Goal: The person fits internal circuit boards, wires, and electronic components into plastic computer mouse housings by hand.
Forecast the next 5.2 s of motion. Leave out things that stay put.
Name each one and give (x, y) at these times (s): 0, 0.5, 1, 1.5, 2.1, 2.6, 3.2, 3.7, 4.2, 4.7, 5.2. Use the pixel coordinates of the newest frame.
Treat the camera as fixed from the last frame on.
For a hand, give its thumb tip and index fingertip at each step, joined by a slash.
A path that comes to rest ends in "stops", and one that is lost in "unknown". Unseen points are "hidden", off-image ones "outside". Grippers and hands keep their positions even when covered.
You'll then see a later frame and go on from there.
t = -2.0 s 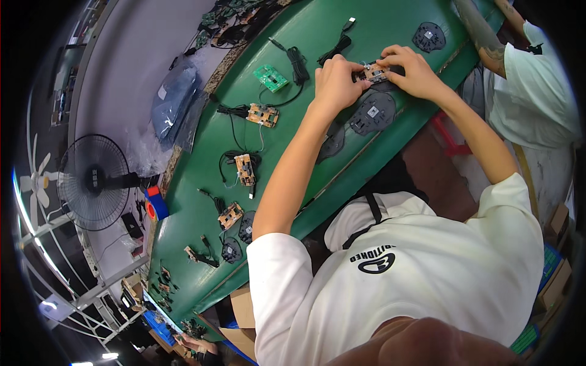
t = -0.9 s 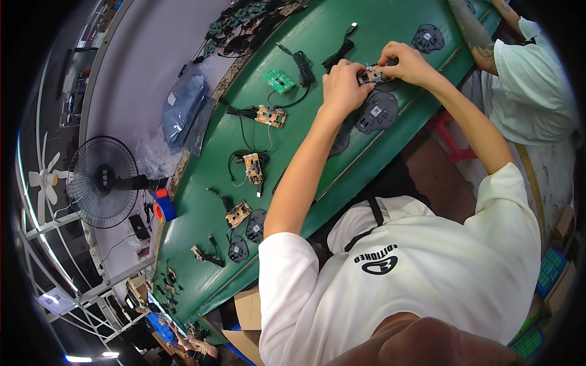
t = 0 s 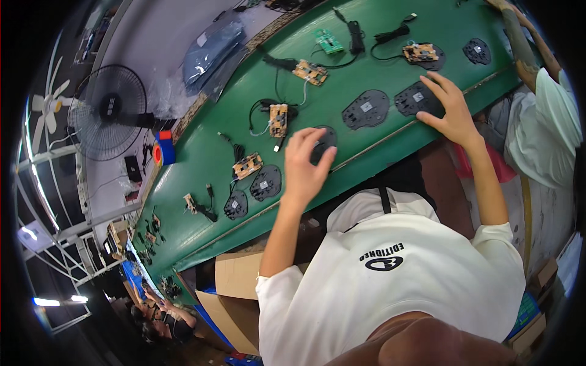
green-backed circuit board with USB cable: (328, 41) (328, 41) hidden hidden (403, 77) (349, 60) (387, 80) (380, 88) (354, 62) stops
circuit board with USB cable: (310, 72) (310, 72) (310, 72) (310, 72) (335, 60) (319, 62) (293, 66) stops
left hand: (334, 148)/(324, 128) (354, 240)/(330, 210) (236, 329)/(224, 341) (337, 209)/(342, 208) (341, 66)/(329, 49) (307, 57)/(290, 36) (356, 92)/(357, 85) (346, 85)/(345, 81) (342, 95)/(337, 90) (343, 100)/(343, 95) (340, 108)/(342, 93)
right hand: (424, 108)/(422, 79) (362, 74)/(356, 44) (321, 10)/(316, 5) outside (391, 50)/(396, 68) (348, 57)/(345, 52) (389, 99)/(377, 67) (388, 109)/(373, 77) (342, 70)/(347, 65) stops

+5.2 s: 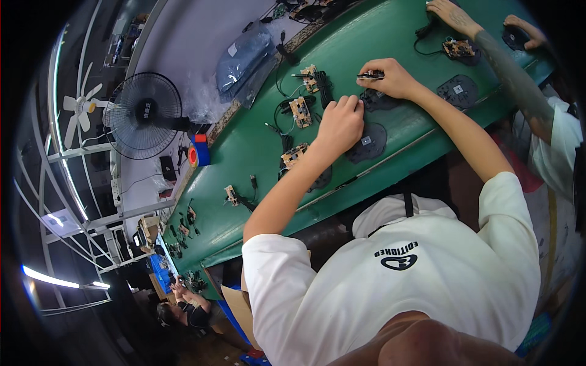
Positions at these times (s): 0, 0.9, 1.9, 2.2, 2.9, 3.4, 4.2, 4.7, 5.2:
green-backed circuit board with USB cable: (371, 75) (370, 78) (363, 71) (370, 83) (375, 93) (373, 94) (380, 93) stops
left hand: (358, 118)/(360, 104) (364, 100)/(365, 92) (369, 99)/(369, 88) (369, 100)/(365, 91) (368, 100)/(369, 86) (380, 107)/(373, 88) stops
right hand: (359, 82)/(363, 74) (367, 82)/(370, 74) (368, 81)/(364, 67) (380, 89)/(377, 79) (394, 99)/(380, 91) (392, 105)/(381, 91) (400, 96)/(390, 86) (399, 90)/(397, 81) (393, 89)/(398, 82)

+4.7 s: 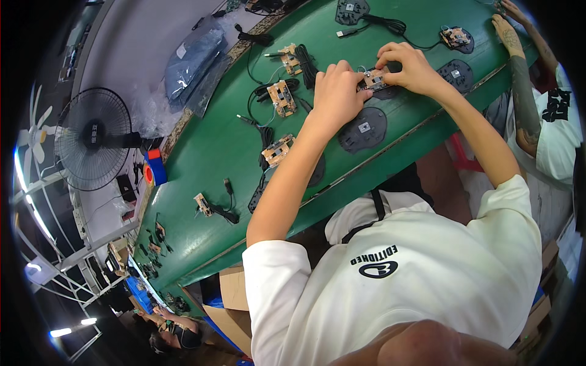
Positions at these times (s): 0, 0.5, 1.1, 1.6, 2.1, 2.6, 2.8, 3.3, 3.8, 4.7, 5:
green-backed circuit board with USB cable: (374, 80) (376, 81) (382, 81) (373, 82) (392, 80) stops
circuit board with USB cable: (282, 98) (282, 98) (282, 98) (282, 98) (282, 98) (282, 98) (280, 91) (186, 123) (277, 134) (306, 154) (299, 144)
circuit board with USB cable: (278, 150) (278, 150) (278, 150) (278, 150) (278, 150) (219, 139) (212, 143) (216, 133) stops
black plastic mouse base: (382, 87) (384, 87) (388, 88) (381, 89) (404, 80) stops
left hand: (368, 94)/(361, 76) (367, 93)/(360, 75) (367, 92)/(362, 72) (362, 87)/(353, 69) (279, 152)/(268, 135) (223, 144)/(208, 136) (228, 145)/(205, 137) (226, 108)/(183, 111) (245, 138)/(251, 132) (276, 147)/(274, 142) (298, 166)/(296, 161)
right hand: (387, 76)/(384, 66) (380, 75)/(384, 67) (380, 72)/(380, 64) (384, 74)/(376, 64) (380, 87)/(372, 79) (294, 91)/(285, 68) (293, 81)/(286, 66) (197, 84)/(203, 70) (291, 102)/(282, 93) (308, 165)/(311, 149) (300, 142)/(305, 129)

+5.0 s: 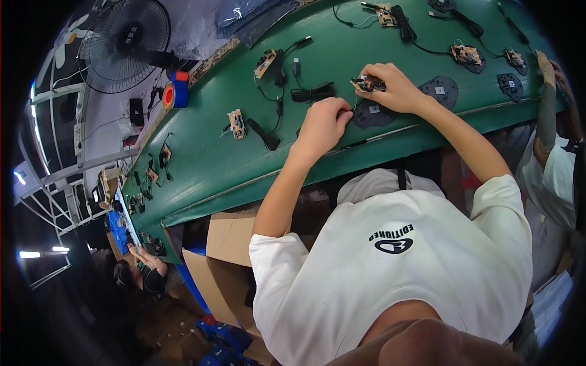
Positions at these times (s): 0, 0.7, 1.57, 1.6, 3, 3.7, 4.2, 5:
circuit board with USB cable: (368, 84) (370, 91) (375, 92) (376, 93) (394, 82) (372, 75) (390, 77) (396, 70)
left hand: (349, 114)/(347, 109) (348, 129)/(349, 121) (344, 133)/(348, 121) (345, 133)/(348, 121) (362, 100)/(364, 93) (366, 99)/(370, 90) (368, 99)/(373, 89) (370, 100)/(378, 93)
right hand: (360, 90)/(367, 80) (360, 99)/(368, 90) (366, 102)/(371, 88) (370, 105)/(372, 88) (380, 89)/(382, 79) (376, 76)/(371, 69) (392, 88)/(381, 67) (390, 87)/(384, 71)

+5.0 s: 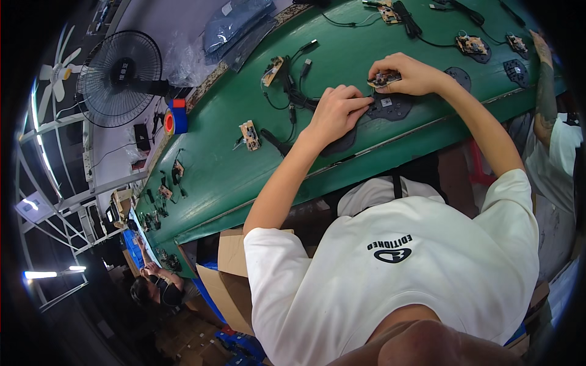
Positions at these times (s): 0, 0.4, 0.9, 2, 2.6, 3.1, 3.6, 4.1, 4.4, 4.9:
circuit board with USB cable: (385, 79) (376, 81) (374, 80) (383, 99) (384, 97) (393, 94) stops
black plastic mouse base: (388, 106) (388, 106) (388, 106) (389, 98) (393, 100) (402, 97) (403, 95) (401, 105) stops
left hand: (364, 110)/(371, 101) (366, 110)/(371, 102) (368, 108)/(371, 95) (371, 108)/(375, 90) (386, 110)/(377, 91) (387, 112)/(380, 94) (386, 111)/(381, 95) (390, 107)/(380, 88) stops
right hand: (382, 94)/(375, 79) (375, 84)/(376, 78) (376, 85)/(372, 72) (395, 112)/(389, 99) (401, 109)/(389, 95) (409, 97)/(401, 88) (408, 95)/(403, 87) (409, 96)/(402, 85) (406, 89)/(403, 83) (412, 95)/(405, 85)

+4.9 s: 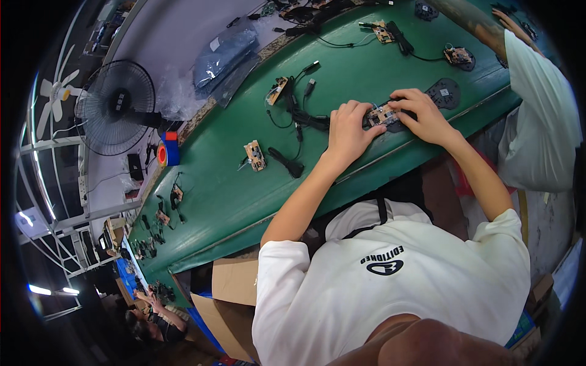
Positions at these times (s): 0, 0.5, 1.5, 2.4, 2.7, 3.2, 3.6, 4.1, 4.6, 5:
circuit board with USB cable: (277, 91) (277, 91) (277, 91) (277, 91) (277, 91) (287, 84) (269, 107) (242, 149) (256, 150) (267, 147)
black plastic mouse base: (426, 10) (426, 10) (423, 11) (311, 129) (288, 161) (286, 170) (281, 175) (281, 175) (283, 177) (287, 180)
left hand: (382, 130)/(371, 108) (381, 133)/(373, 114) (260, 167)/(253, 155) (252, 163)/(244, 153) (267, 180)/(253, 161) (299, 175)/(283, 153) (257, 156)/(245, 147) (237, 148)/(237, 143) (255, 151)/(261, 151) (260, 152)/(261, 153)
right hand: (401, 115)/(393, 106) (398, 113)/(393, 108) (423, 20)/(418, 17) (308, 150)/(310, 148) (281, 181)/(281, 176) (300, 81)/(286, 72) (193, 59)/(198, 49) (260, 146)/(242, 133) (294, 163)/(289, 158) (293, 168)/(293, 164)

